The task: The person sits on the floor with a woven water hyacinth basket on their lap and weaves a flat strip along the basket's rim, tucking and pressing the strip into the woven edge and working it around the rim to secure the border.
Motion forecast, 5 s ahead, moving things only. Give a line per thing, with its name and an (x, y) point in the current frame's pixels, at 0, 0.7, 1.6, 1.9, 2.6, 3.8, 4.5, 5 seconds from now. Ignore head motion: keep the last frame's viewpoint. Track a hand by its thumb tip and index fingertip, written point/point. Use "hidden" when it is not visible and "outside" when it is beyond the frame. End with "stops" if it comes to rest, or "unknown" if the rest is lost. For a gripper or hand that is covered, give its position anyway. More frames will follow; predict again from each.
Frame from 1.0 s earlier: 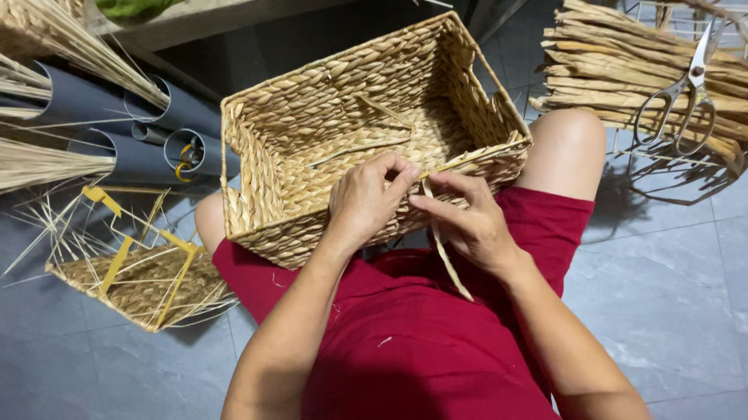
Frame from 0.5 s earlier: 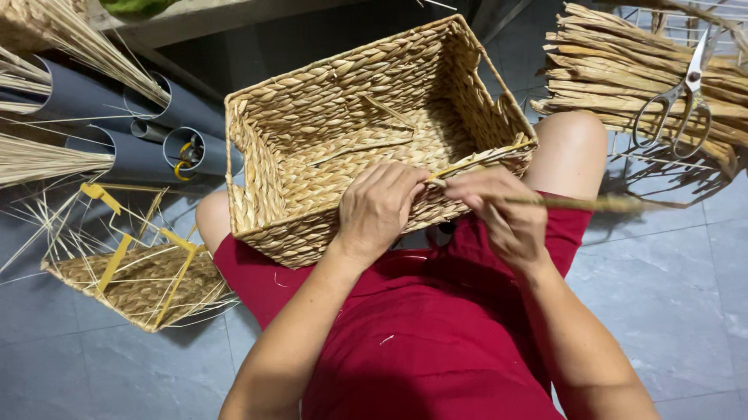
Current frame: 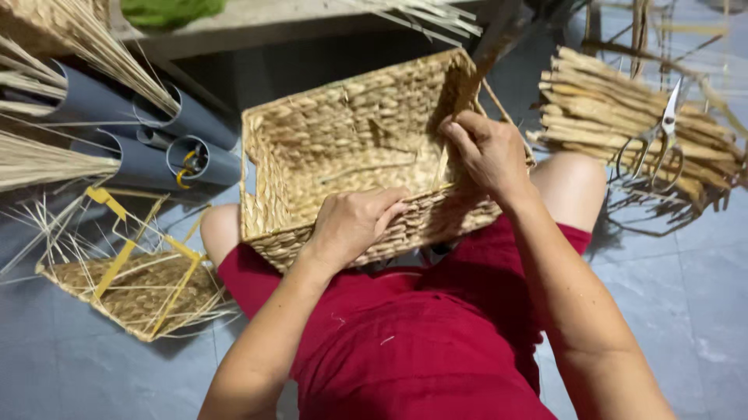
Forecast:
woven rectangular water hyacinth basket: (374, 163) (371, 196) (368, 189) (369, 191) (365, 187) stops
flat dried water hyacinth strip: (465, 103) (426, 75) (428, 132) (424, 138) (419, 169) (440, 240) (430, 188) (423, 107)
left hand: (406, 209)/(404, 193) (434, 184)/(422, 185) (423, 191)/(413, 189) (421, 207)/(402, 200) (409, 187)/(403, 194) (414, 178)/(406, 187) (392, 201)/(413, 186) (420, 192)/(407, 187)
right hand: (448, 121)/(448, 122) (421, 102)/(452, 28) (436, 98)/(427, 103) (425, 113)/(415, 118) (451, 203)/(437, 184) (429, 221)/(428, 203) (431, 196)/(416, 193) (416, 96)/(405, 74)

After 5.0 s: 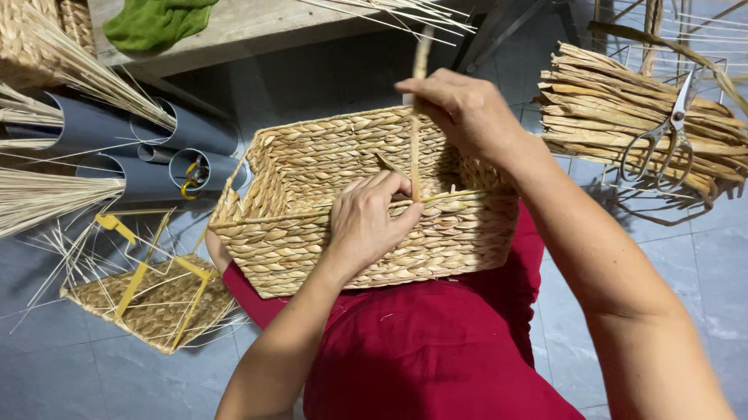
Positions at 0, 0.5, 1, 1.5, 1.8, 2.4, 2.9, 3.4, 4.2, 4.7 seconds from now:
flat dried water hyacinth strip: (416, 117) (412, 153) (409, 173) (416, 179) (444, 248) (490, 226) (459, 256) (430, 127) (421, 167) (424, 185)
left hand: (418, 203)/(404, 198) (419, 210)/(401, 193) (416, 213)/(397, 193) (416, 195)/(406, 194) (416, 196)/(407, 198) (418, 199)/(411, 193) (414, 215)/(419, 202) (424, 186)/(419, 191) (427, 214)/(408, 201) (415, 196)/(405, 203)
right hand: (408, 106)/(396, 85) (410, 135)/(407, 144) (401, 157)/(402, 171) (431, 216)/(428, 201) (477, 302)/(476, 295) (476, 227)/(457, 224) (442, 250)/(430, 239) (430, 123)/(419, 109) (423, 158)/(422, 165) (446, 212)/(440, 195)

